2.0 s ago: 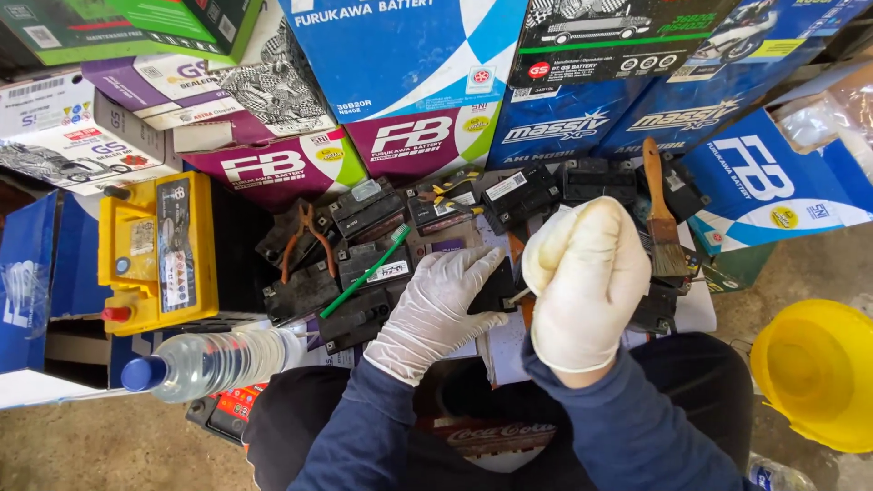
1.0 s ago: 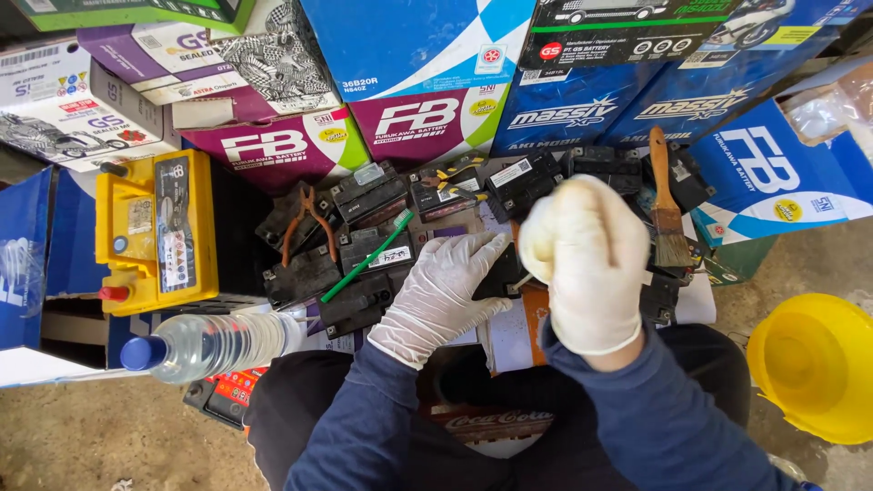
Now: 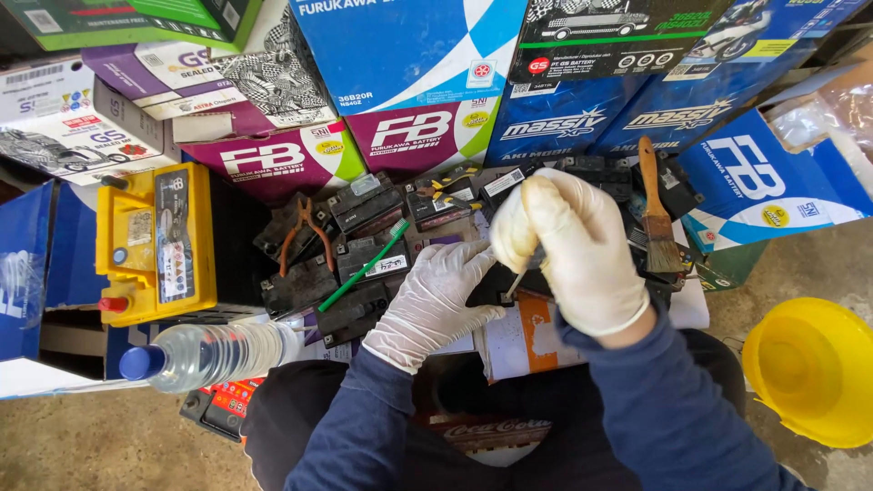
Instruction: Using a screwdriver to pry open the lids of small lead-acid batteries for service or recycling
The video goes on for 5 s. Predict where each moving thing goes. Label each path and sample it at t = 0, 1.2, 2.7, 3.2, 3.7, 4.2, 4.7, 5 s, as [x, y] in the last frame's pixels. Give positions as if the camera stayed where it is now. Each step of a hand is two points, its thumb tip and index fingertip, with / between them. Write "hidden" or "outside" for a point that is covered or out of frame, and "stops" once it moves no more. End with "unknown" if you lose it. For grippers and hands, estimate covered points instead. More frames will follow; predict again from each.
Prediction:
screwdriver with black and orange handle: [529, 265] hidden [654, 230] [549, 214] [562, 215] [565, 225] stops
small black battery with white label: [490, 286] [488, 283] [467, 289] stops
left hand: [502, 315]/[501, 249] [498, 313]/[498, 240] [417, 277]/[423, 243] [442, 274]/[432, 235] [445, 280]/[442, 243] [448, 278]/[440, 246] [450, 277]/[443, 246] [436, 270]/[436, 240]
right hand: [528, 186]/[522, 248] [515, 203]/[531, 268] [729, 236]/[714, 209] [554, 250]/[542, 225] [546, 255]/[541, 235] [510, 296]/[512, 254] [515, 320]/[519, 282] [521, 322]/[522, 284]

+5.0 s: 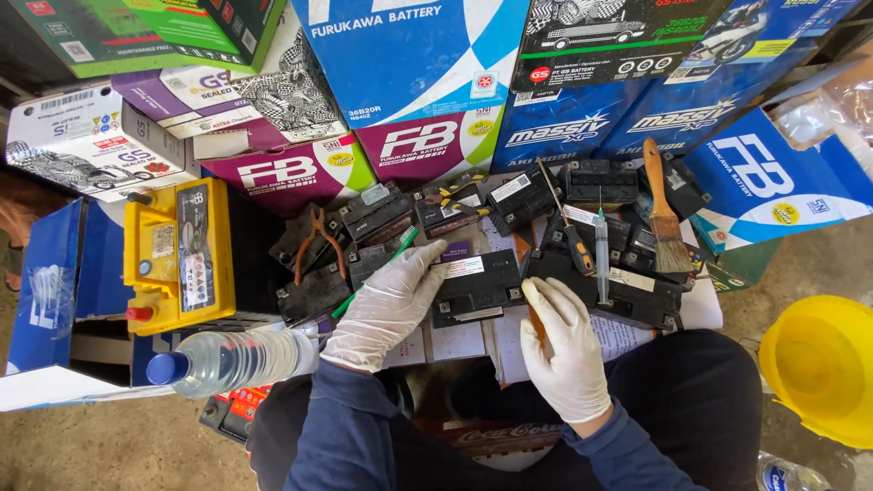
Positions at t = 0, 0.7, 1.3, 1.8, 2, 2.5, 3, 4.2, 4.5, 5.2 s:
screwdriver with black and orange handle: [569, 225] [569, 225] [562, 220] [624, 225] [693, 246] [632, 267] [614, 272] [537, 343] [535, 345] [514, 338]
left hand: [444, 272]/[444, 244] [429, 275]/[432, 241] [440, 278]/[442, 245] [427, 271]/[429, 239] [433, 274]/[434, 244] [430, 281]/[435, 246] [429, 288]/[439, 247] [435, 296]/[443, 249] stops
right hand: [528, 321]/[527, 283] [559, 295]/[550, 259] [562, 244]/[568, 213] [623, 246]/[671, 199] [721, 255]/[776, 206] [683, 249]/[706, 214] [666, 264]/[681, 238] [549, 380]/[550, 331] [554, 387]/[540, 334] [530, 382]/[514, 333]

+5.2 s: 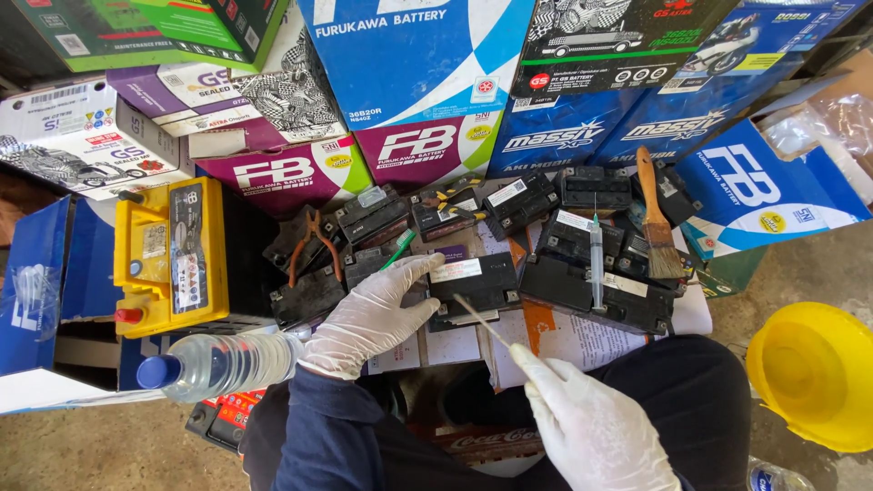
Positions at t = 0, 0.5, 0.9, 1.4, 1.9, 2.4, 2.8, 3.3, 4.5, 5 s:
left hand: [435, 306]/[443, 256] [430, 328]/[446, 257] [456, 328]/[447, 261] [458, 332]/[446, 269] [458, 336]/[446, 270] [459, 334]/[446, 269] [457, 334]/[445, 267] [458, 332]/[447, 270] [453, 301]/[468, 275] [452, 297]/[465, 274]
right hand: [531, 394]/[514, 345] [536, 397]/[518, 349] [536, 406]/[522, 351] [543, 413]/[517, 354] [527, 407]/[516, 359] [530, 407]/[517, 361] [530, 402]/[517, 360] [530, 401]/[513, 358] [537, 384]/[528, 340] [540, 373]/[533, 332]

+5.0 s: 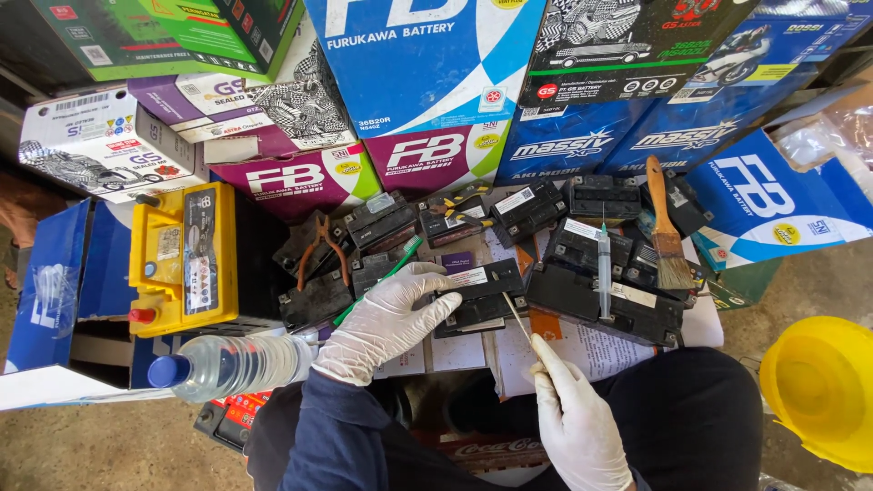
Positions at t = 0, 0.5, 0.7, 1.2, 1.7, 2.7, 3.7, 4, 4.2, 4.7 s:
screwdriver with black and orange handle: [535, 352] [539, 346] [539, 348] [532, 350] [536, 347] [540, 351] [545, 357] [550, 360] stops
left hand: [455, 301]/[468, 278] [475, 296]/[478, 290] [476, 293]/[477, 290] [477, 291]/[477, 297] [477, 290]/[480, 296] [480, 288]/[477, 293] [479, 290]/[484, 291] stops
right hand: [542, 380]/[535, 338] [555, 387]/[546, 342] [556, 398]/[549, 348] [537, 374]/[532, 334] [545, 373]/[535, 333] [552, 386]/[544, 341] [558, 395]/[548, 345] [567, 411]/[559, 357] [572, 411]/[560, 357] [564, 415]/[561, 359]

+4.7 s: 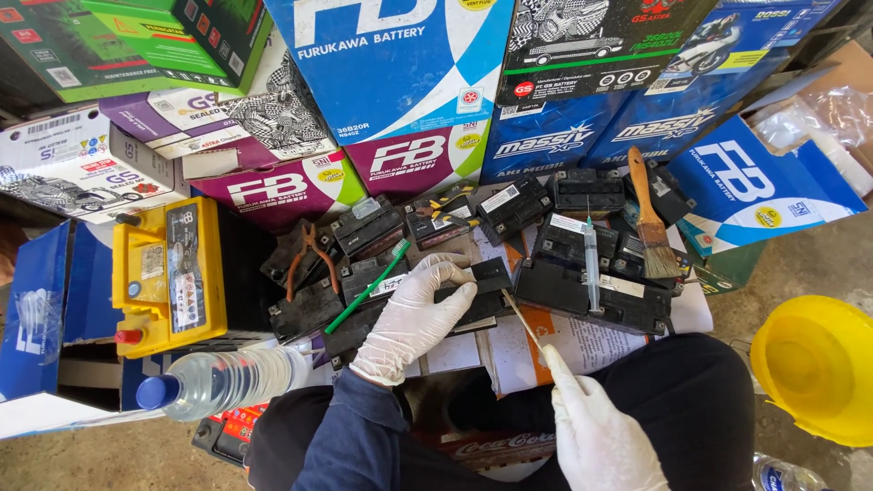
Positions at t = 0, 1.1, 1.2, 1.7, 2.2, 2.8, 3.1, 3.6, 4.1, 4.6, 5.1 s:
screwdriver with black and orange handle: [543, 351] [542, 350] [542, 352] [526, 351] [525, 352] [530, 348] [524, 346] [521, 343] [529, 350] [561, 357] [508, 279]
left hand: [471, 287]/[472, 290] [473, 281]/[472, 291] [473, 283]/[472, 290] [473, 282]/[473, 287] [474, 279]/[473, 282] [474, 278]/[472, 284] [472, 276]/[470, 282] [471, 274]/[473, 274] [494, 291]/[486, 277] [488, 287]/[478, 263] [494, 289]/[482, 269]
right hand: [557, 403]/[551, 348] [563, 402]/[548, 347] [559, 400]/[547, 347] [533, 377]/[525, 332] [532, 371]/[524, 333] [536, 383]/[529, 334] [531, 369]/[524, 327] [526, 363]/[519, 326] [535, 370]/[523, 329] [558, 382]/[543, 370] [485, 291]/[507, 259]

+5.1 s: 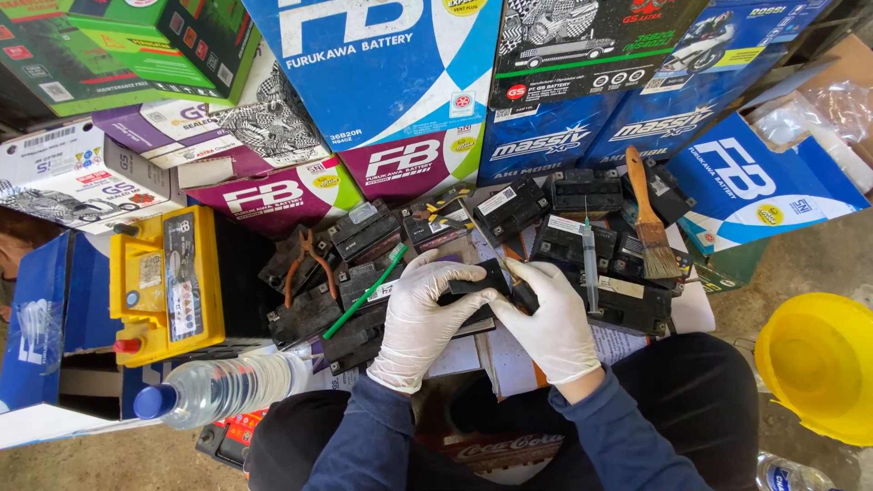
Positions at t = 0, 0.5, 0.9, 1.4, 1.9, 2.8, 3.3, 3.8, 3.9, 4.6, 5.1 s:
screwdriver with black and orange handle: [510, 282] [487, 270] [482, 266] [484, 266] [489, 267] [479, 267] stops
small black battery with white label: [475, 312] [464, 305] [467, 308] [460, 292] [464, 293] [466, 297] [468, 295] [468, 297] stops
left hand: [495, 294]/[483, 273] [498, 288]/[482, 275] [497, 282]/[483, 269] [498, 291]/[480, 258] [481, 326]/[462, 249] [477, 330]/[466, 262] [479, 327]/[465, 264] [478, 329]/[467, 267] [476, 329]/[465, 269] [460, 299]/[468, 263] [459, 295]/[469, 266]
right hand: [487, 295]/[509, 263] [495, 293]/[497, 266] [497, 291]/[494, 268] [498, 295]/[493, 268] [488, 276]/[493, 269] [493, 285]/[494, 267] stops

